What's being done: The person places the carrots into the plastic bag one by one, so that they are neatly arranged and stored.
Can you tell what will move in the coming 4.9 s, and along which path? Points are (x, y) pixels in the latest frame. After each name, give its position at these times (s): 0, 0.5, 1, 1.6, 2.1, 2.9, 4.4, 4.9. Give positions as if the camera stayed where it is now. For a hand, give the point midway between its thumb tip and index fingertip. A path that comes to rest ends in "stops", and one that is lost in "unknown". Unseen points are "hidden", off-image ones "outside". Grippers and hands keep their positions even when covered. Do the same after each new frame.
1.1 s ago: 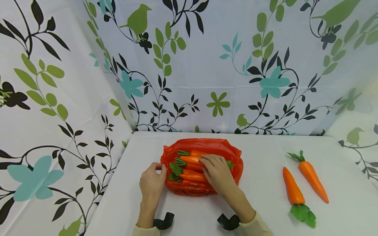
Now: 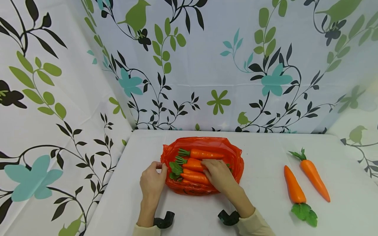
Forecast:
right hand: (198, 167) (200, 167) (203, 163) (212, 158) (222, 158) (238, 155) (281, 163) (287, 168)

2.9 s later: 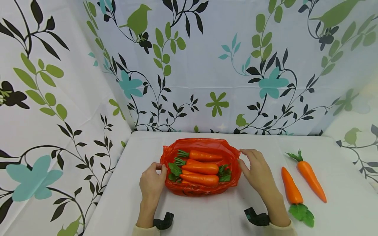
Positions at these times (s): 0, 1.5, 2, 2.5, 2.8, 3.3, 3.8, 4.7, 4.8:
orange carrot with broad leaves: (291, 187) (291, 187) (291, 187) (291, 187) (291, 187) (289, 181) (282, 171) (267, 158) (265, 157)
right hand: (236, 156) (278, 164) (285, 169) (287, 177) (286, 182) (284, 176) (276, 170) (263, 159) (262, 157)

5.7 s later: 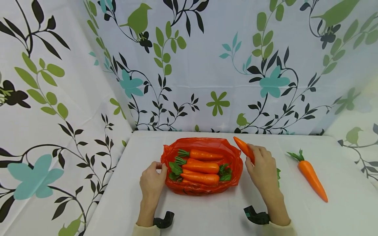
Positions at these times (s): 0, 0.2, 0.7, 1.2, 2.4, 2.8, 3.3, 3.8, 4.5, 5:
orange carrot with broad leaves: (248, 151) (241, 150) (225, 149) (211, 148) (200, 154) (201, 154) (201, 155) (201, 155) (205, 156) (205, 156)
right hand: (244, 151) (238, 150) (221, 150) (209, 150) (196, 154) (197, 155) (198, 157) (198, 157) (199, 156) (207, 152)

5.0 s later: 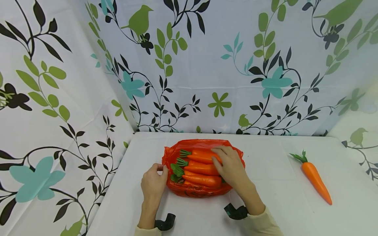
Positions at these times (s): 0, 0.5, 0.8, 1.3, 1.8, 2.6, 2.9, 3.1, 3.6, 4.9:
right hand: (208, 154) (222, 153) (233, 151) (251, 148) (272, 147) (298, 154) (302, 158) (303, 159) (305, 164) (304, 167)

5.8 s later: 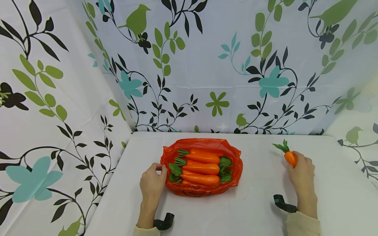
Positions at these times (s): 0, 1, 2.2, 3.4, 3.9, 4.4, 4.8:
orange carrot with spiky leaves: (296, 167) (286, 161) (265, 153) (234, 157) (217, 164) (207, 168) (205, 170)
right hand: (289, 158) (279, 153) (257, 147) (225, 153) (207, 161) (196, 168) (193, 170)

